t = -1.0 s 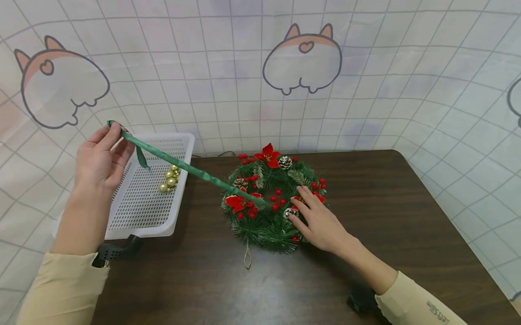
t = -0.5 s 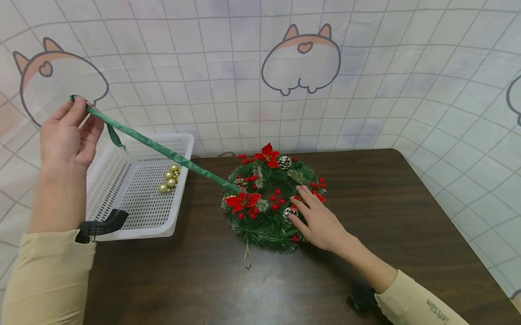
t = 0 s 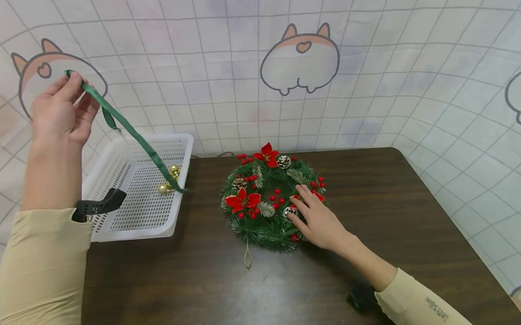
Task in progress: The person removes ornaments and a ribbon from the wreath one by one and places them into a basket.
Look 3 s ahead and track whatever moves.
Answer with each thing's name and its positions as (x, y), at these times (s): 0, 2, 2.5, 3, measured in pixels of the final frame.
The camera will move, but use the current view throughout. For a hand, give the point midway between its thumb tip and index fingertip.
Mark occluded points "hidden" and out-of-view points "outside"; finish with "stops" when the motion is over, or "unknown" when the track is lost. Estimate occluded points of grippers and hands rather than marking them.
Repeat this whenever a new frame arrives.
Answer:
green satin ribbon: (130, 129) (155, 158) (164, 167) hidden
left hand: (86, 76) (149, 130) (161, 153) unknown

